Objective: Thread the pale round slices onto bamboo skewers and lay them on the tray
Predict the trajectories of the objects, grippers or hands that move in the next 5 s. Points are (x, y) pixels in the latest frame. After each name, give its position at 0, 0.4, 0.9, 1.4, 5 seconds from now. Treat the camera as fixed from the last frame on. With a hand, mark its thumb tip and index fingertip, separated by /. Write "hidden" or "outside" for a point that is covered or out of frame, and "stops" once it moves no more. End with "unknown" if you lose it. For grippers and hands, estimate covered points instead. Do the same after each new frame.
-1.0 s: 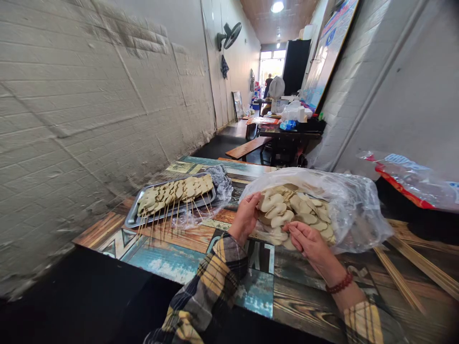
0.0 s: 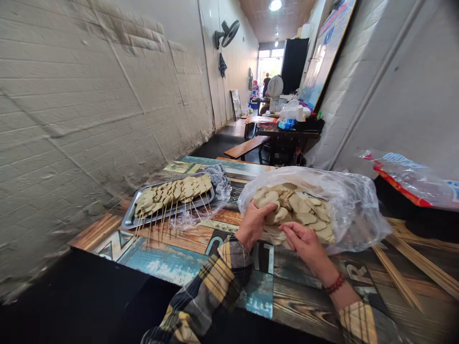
bamboo skewer loaded with pale slices: (273, 207) (271, 207) (280, 201) (279, 201) (121, 213)
left hand: (279, 205)/(274, 193) (280, 206)/(271, 195) (273, 198)/(276, 200) (272, 199)/(270, 203) (128, 219)/(133, 220)
right hand: (282, 226)/(278, 232) (279, 229)/(277, 233) (290, 220)/(285, 225) (290, 221)/(285, 225) unknown

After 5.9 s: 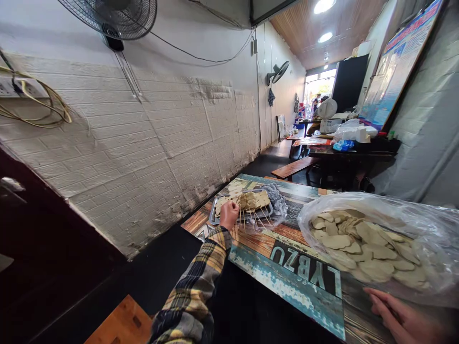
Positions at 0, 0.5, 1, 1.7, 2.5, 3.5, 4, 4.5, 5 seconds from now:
bamboo skewer loaded with pale slices: (244, 202) (263, 198) (264, 197) (261, 196) (265, 192) stops
left hand: (234, 206)/(237, 209) (263, 211)/(264, 213) (264, 213)/(266, 217) (263, 210)/(266, 213) (344, 225)/(337, 229) (387, 254)/(380, 262) outside outside outside

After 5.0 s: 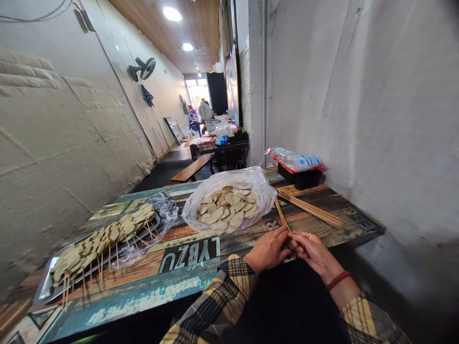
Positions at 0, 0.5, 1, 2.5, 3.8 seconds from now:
thin bamboo skewer: (284, 221) (286, 245) (307, 212) (224, 212) (218, 224)
pale round slice: hidden hidden hidden (211, 212) (212, 224)
left hand: (289, 255)/(291, 235) (289, 241)/(289, 228) (266, 245)/(270, 256) (212, 221)/(212, 222) (207, 213)/(204, 210)
right hand: (288, 236)/(291, 239) (291, 278)/(293, 287) (269, 249)/(270, 253) (223, 212)/(222, 215) (222, 226)/(218, 227)

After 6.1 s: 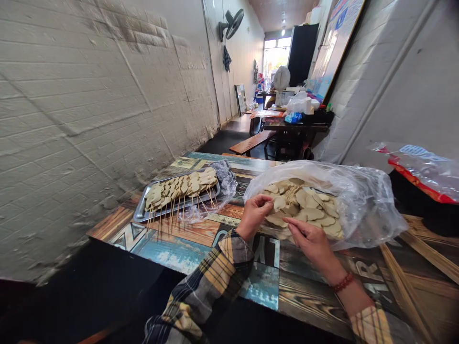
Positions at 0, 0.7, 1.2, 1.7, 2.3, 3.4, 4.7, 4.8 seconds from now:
thin bamboo skewer: (280, 218) (280, 219) (284, 220) (297, 201) (296, 201) (280, 217) stops
pale round slice: (278, 219) (279, 219) (282, 219) (295, 205) (292, 205) (277, 221) stops
pale round slice: (278, 203) (274, 202) (280, 205) (305, 200) (303, 201) (286, 214) stops
pale round slice: hidden hidden hidden hidden (273, 203) (268, 194) (271, 198) (270, 197)
left hand: (277, 203)/(274, 203) (277, 202)/(270, 206) (283, 207)/(275, 213) (277, 206)/(277, 206) (274, 218)/(272, 218) (268, 200)/(266, 195) (272, 202)/(270, 197) (272, 202)/(270, 197)

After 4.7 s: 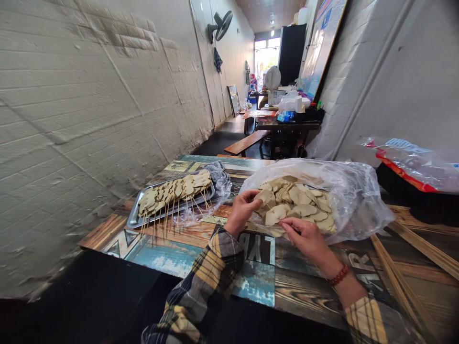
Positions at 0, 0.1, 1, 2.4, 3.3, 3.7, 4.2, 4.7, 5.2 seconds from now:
pale round slice: (273, 218) (272, 218) (272, 218) (267, 215) (269, 211) (267, 213) (265, 209) (268, 210) (273, 215)
pale round slice: (280, 211) (280, 211) (280, 211) (275, 208) (278, 206) (275, 206) (272, 202) (275, 204) (281, 209)
pale round slice: (264, 197) (264, 197) (267, 200) (264, 193) (267, 197) (268, 195) (266, 193) (267, 194) (274, 199)
left hand: (265, 201)/(263, 196) (265, 201)/(263, 196) (267, 201)/(264, 199) (265, 197)/(263, 203) (262, 192)/(265, 197) (264, 195)/(267, 194) (266, 198)/(266, 195) (269, 198)/(266, 202) (277, 202)/(273, 207)

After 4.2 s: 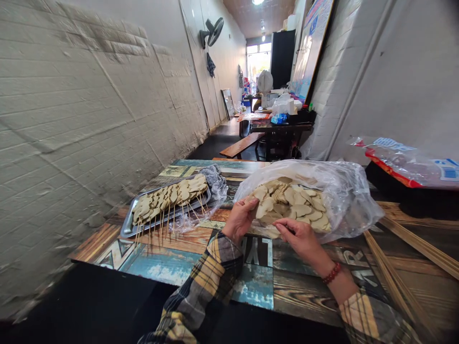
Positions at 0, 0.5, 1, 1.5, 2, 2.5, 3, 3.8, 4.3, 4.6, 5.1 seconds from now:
thin bamboo skewer: (268, 214) (270, 216) (274, 215) (276, 215) (279, 213) (297, 198) (293, 200) (273, 216) stops
pale round slice: (262, 211) (264, 212) (270, 217) (272, 217) (276, 216) (293, 202) (289, 205) (275, 226) stops
pale round slice: (268, 204) (271, 206) (277, 211) (279, 211) (282, 210) (305, 197) (301, 200) (282, 217) stops
pale round slice: (262, 195) (263, 196) (269, 201) (271, 201) (274, 201) (290, 191) (285, 194) (269, 212) stops
pale round slice: hidden hidden hidden hidden hidden (275, 217) (274, 215) (251, 196) (251, 194) (251, 194) (254, 195)
left hand: (262, 200)/(261, 198) (264, 200)/(262, 204) (272, 204)/(269, 209) (274, 205)/(271, 209) (274, 204)/(274, 205) (267, 214)/(271, 213) (269, 217)/(268, 215) (252, 198)/(249, 192) (251, 198)/(250, 191) (252, 199)/(251, 192) (255, 201)/(255, 195)
right hand: (276, 224)/(272, 229) (278, 224)/(277, 234) (279, 221)/(280, 234) (279, 221)/(282, 233) (283, 217)/(286, 230) (304, 206)/(300, 214) (299, 209)/(297, 215) (284, 228)/(287, 240) (284, 228)/(285, 239) stops

